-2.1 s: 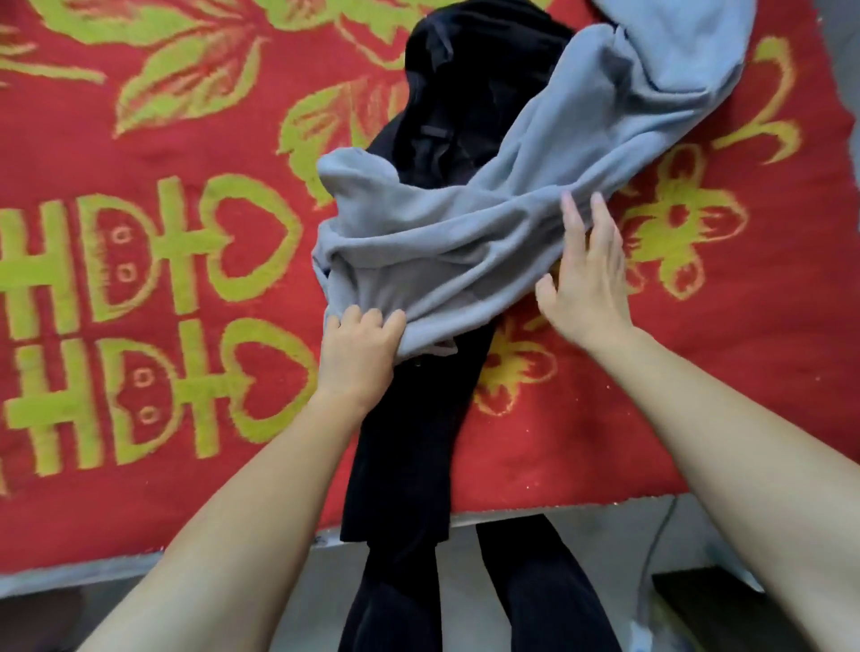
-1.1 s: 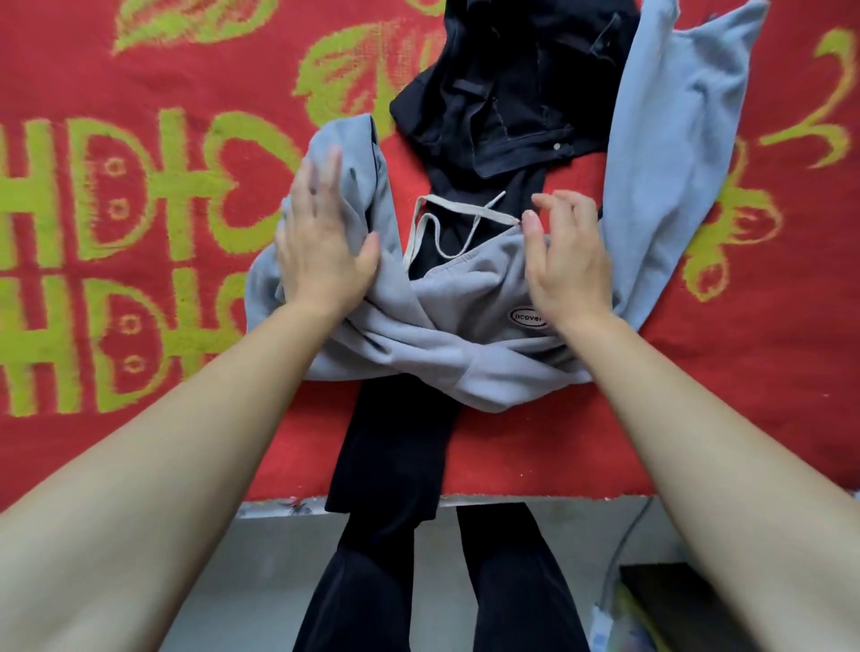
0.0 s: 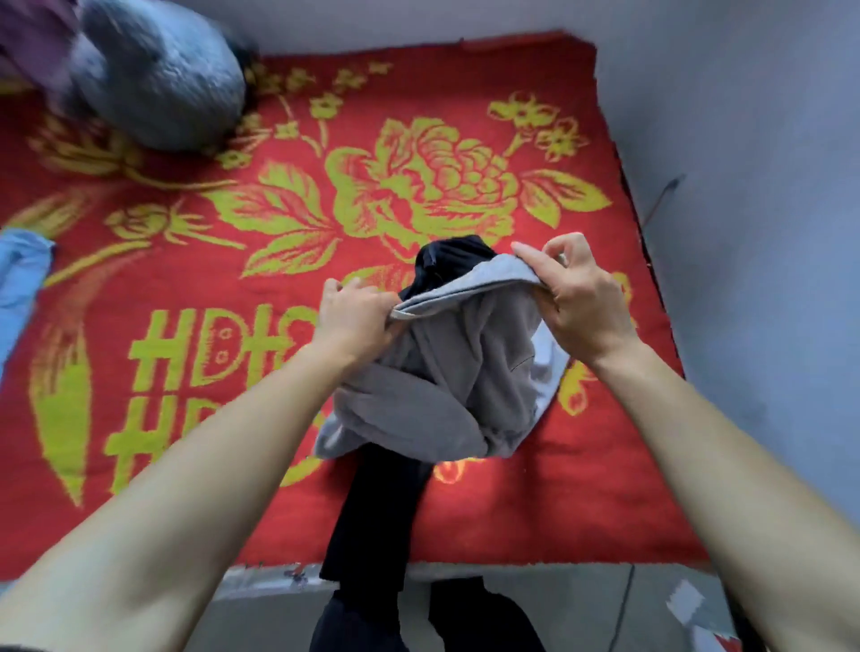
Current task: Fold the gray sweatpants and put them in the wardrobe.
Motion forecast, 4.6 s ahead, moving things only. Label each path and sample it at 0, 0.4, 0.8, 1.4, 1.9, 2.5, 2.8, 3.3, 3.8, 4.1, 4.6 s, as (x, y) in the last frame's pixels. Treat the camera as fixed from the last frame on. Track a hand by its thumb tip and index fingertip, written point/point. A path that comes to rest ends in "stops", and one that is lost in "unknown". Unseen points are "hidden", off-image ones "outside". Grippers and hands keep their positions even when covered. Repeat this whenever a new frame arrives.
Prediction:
gray sweatpants: (443, 370) (371, 38) (341, 268) (376, 332) (240, 82) outside outside outside outside outside (226, 401)
left hand: (403, 316)/(390, 315) outside (186, 305)/(196, 280) (238, 440)/(249, 403) outside unknown
right hand: (528, 288)/(518, 246) outside (458, 238)/(460, 216) (465, 369)/(448, 347) outside unknown

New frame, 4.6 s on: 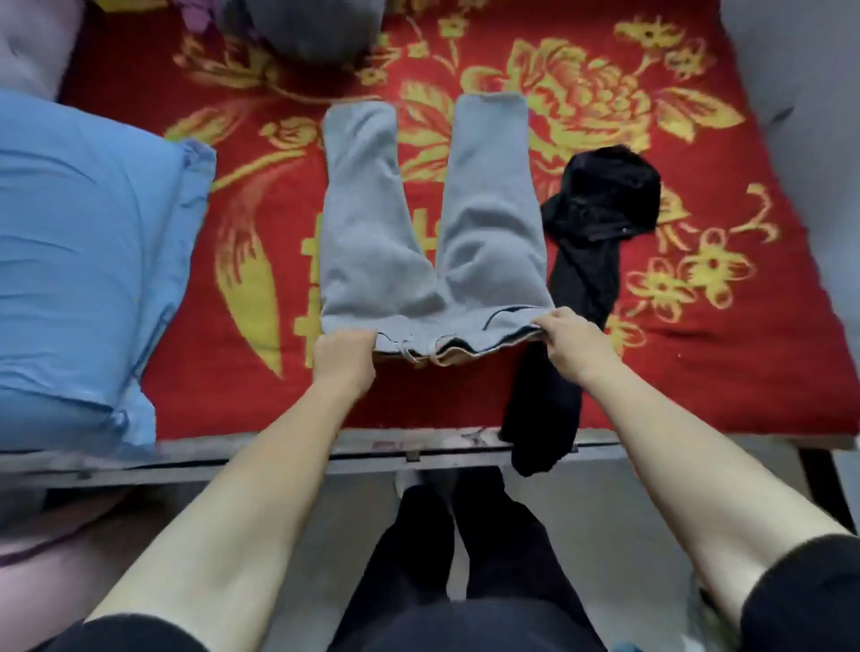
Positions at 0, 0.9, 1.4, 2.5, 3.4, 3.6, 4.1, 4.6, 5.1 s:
gray sweatpants: (437, 276) (439, 331) (436, 340) (394, 332) (400, 320) (395, 323) (402, 307) (394, 318) (393, 297)
left hand: (360, 356)/(369, 345) (393, 483)/(404, 450) (473, 456)/(466, 450) (387, 456)/(390, 453) (365, 465)/(363, 464) (376, 460)/(368, 455) (342, 421)/(330, 413) (367, 307)/(364, 288) (378, 234)/(362, 238)
right hand: (549, 335)/(532, 324) (532, 473)/(528, 455) (545, 398)/(554, 391) (389, 288)/(388, 294) (353, 356)/(355, 351) (375, 351)/(365, 331) (416, 359)/(420, 337) (406, 280)/(413, 282) (451, 179)/(449, 195)

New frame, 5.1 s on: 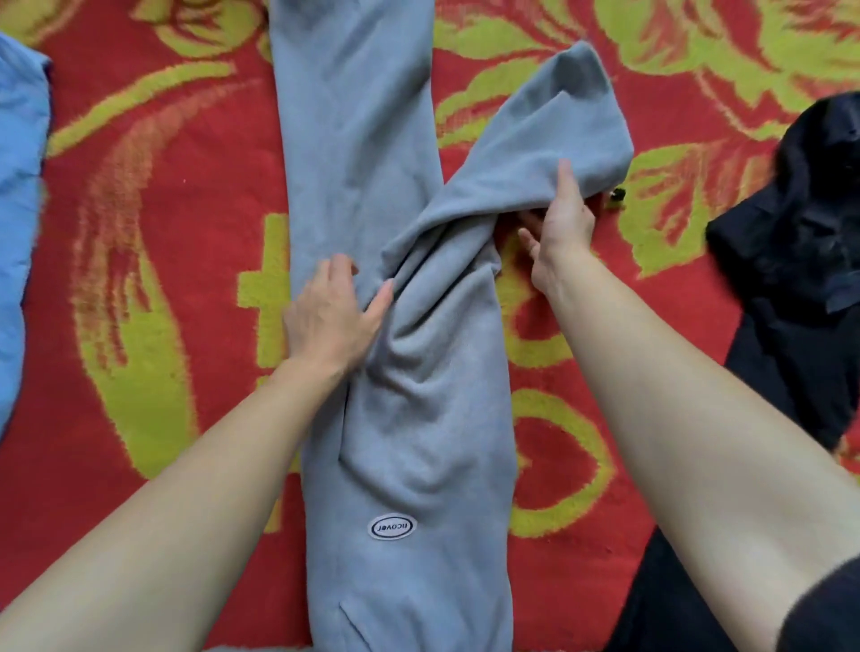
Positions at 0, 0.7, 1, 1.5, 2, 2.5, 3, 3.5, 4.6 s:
gray sweatpants: (410, 316) (434, 325) (439, 327) (421, 307) (421, 307) (421, 307) (429, 294) (432, 370) (423, 405)
left hand: (388, 279)/(354, 278) (286, 193)/(286, 217) (296, 192)/(295, 204) (318, 241)/(271, 203) (322, 290)/(297, 239) (342, 123)/(265, 101) (339, 116)/(268, 97) (224, 210)/(247, 217) (334, 436)/(353, 397)
right hand: (554, 157)/(540, 184) (298, 58)/(308, 98) (342, 111)/(360, 65) (384, 295)/(398, 245) (391, 265)/(406, 221) (401, 29)/(452, 12) outside (467, 306)/(442, 286) (459, 432)/(434, 401)

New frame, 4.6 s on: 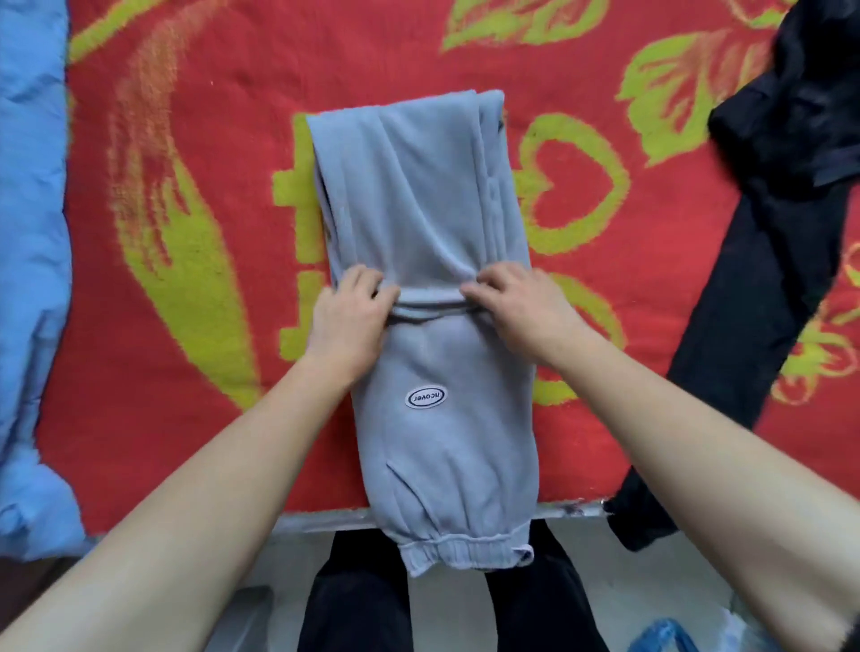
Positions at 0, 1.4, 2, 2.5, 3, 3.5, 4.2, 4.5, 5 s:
gray sweatpants: (437, 329) (435, 309) (436, 310) (433, 296) (441, 365) (445, 381) (445, 374) (444, 373) (449, 384)
left hand: (377, 319)/(391, 285) (326, 61)/(292, 78) (351, 146)/(299, 131) (343, 138)/(328, 112) (354, 444)/(371, 400) (412, 337)/(391, 293) (350, 307)/(341, 280) (406, 337)/(386, 291) (384, 329)/(373, 298)
right hand: (491, 309)/(466, 285) (480, 52)/(485, 100) (461, 145)/(519, 109) (481, 106)/(480, 89) (569, 400)/(557, 381) (466, 330)/(489, 282) (480, 286)/(484, 247) (469, 356)/(482, 299) (487, 310)/(505, 271)

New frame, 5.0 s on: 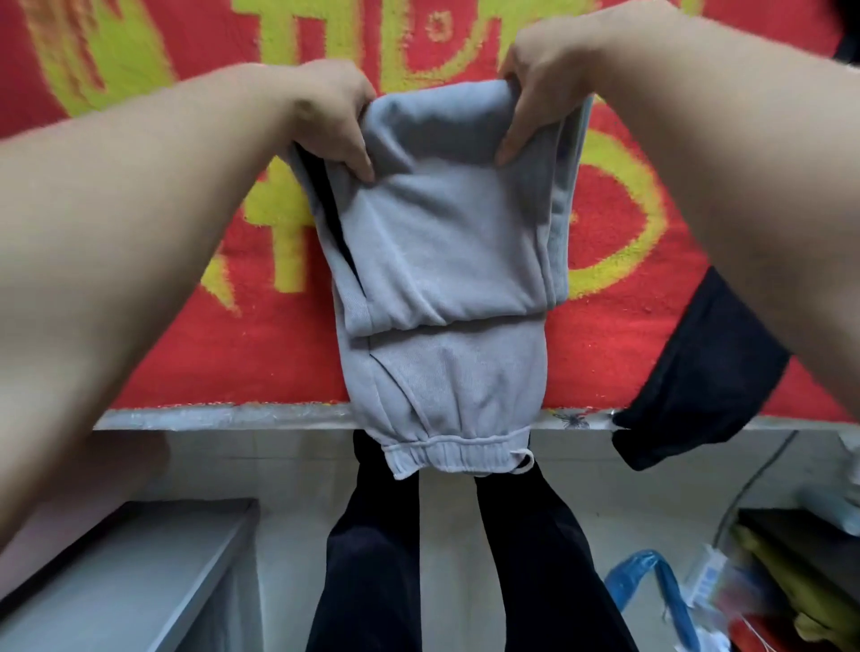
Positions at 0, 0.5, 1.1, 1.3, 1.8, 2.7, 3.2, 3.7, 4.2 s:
gray sweatpants: (447, 269) (441, 184) (446, 284) (441, 281) (441, 281) (445, 267) hidden hidden hidden
left hand: (371, 183)/(359, 145) (314, 78)/(317, 22) (396, 328)/(394, 293) (409, 292)/(383, 229) (407, 352)/(407, 301) (408, 380)/(412, 305) unknown
right hand: (502, 165)/(528, 115) (572, 63)/(586, 4) (516, 321)/(511, 268) (456, 301)/(479, 231) (476, 329)/(493, 273) (486, 353)/(486, 312) unknown

